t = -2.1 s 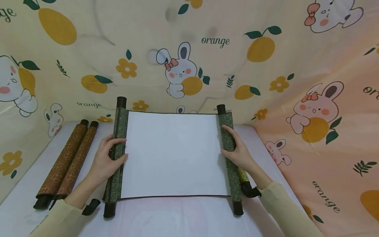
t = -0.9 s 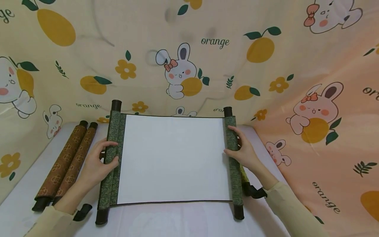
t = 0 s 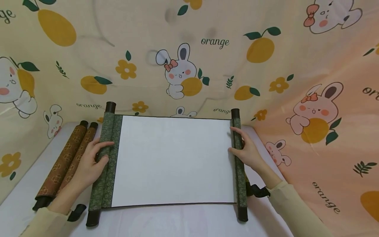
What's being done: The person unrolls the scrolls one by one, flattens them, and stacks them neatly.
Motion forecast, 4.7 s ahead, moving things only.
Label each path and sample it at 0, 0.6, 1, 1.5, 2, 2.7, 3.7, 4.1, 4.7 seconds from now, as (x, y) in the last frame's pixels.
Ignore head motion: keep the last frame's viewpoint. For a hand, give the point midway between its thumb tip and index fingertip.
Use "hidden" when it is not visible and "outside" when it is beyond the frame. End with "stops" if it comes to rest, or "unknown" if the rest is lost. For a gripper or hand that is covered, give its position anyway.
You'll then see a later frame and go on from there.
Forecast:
left hand: (113, 148) (114, 153) (110, 152) (109, 152) (111, 143) (117, 141) (120, 145) stops
right hand: (233, 138) (235, 137) (239, 136) (241, 137) (239, 134) (230, 131) (225, 134) (223, 137) (223, 140)

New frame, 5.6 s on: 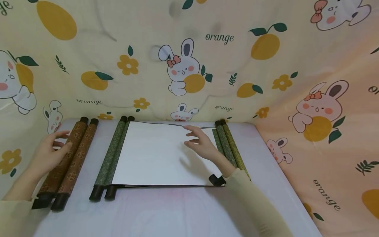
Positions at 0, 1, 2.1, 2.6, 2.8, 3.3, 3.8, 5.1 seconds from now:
brown patterned scroll: (70, 160) (71, 160) (71, 160) (74, 156) (78, 152) (113, 139) (157, 136) (177, 139)
left hand: (74, 138) (67, 152) unknown
right hand: (187, 134) (97, 158) (78, 166) (83, 161) (88, 155) (124, 146) (168, 143) (187, 143)

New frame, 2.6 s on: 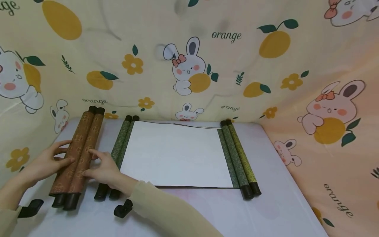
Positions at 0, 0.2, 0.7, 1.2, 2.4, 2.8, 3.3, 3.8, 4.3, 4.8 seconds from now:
brown patterned scroll: (80, 155) (83, 151) (117, 139) (162, 137) (181, 139) stops
left hand: (76, 149) (80, 145) (112, 141) (157, 142) (179, 145) (180, 146) (184, 148) (178, 145) (182, 147) (177, 142)
right hand: (89, 160) (93, 155) (128, 146) (172, 144) (192, 144) (196, 141) (197, 138) (200, 137) stops

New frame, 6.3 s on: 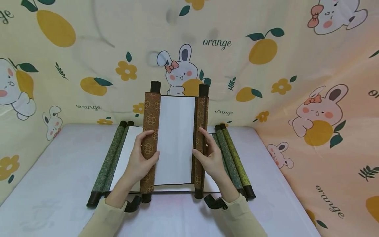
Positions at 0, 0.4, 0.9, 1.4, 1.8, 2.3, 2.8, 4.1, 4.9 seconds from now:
left hand: (159, 141) (155, 140) (160, 143) (156, 139) (151, 137) (147, 141) (149, 142) (142, 137) (138, 137)
right hand: (200, 139) (207, 136) (205, 136) (210, 134) (211, 134) (210, 135) (209, 136) (216, 132) (219, 132)

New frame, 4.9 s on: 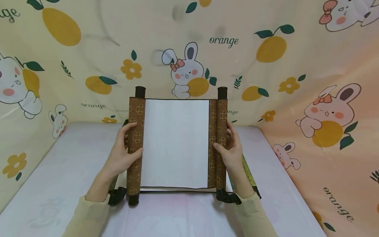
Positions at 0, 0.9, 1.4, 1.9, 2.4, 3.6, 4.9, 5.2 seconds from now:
left hand: (143, 136) (145, 140) (139, 136) (137, 139) (138, 138) (130, 137) (129, 133) (129, 137)
right hand: (224, 132) (226, 132) (227, 132) (227, 132) (227, 132) (230, 131) (236, 130) (239, 130)

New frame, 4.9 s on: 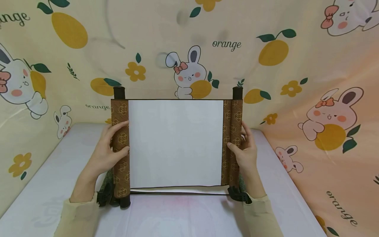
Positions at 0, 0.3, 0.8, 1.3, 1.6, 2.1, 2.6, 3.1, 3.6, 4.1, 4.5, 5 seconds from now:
brown patterned scroll: (177, 144) (179, 143) (179, 145) (182, 143) (182, 142) (182, 143) (184, 143) (184, 143) (183, 144) (184, 148) (178, 153) (177, 156)
left hand: (132, 134) (133, 138) (137, 139) (133, 137) (132, 138) (134, 137) (129, 136) (130, 136) (129, 135) (123, 136) (114, 134) (118, 140)
right hand: (238, 132) (241, 133) (241, 132) (247, 131) (249, 131) (249, 131) (255, 130) (255, 130) (256, 130) (262, 134) (260, 138) (258, 141)

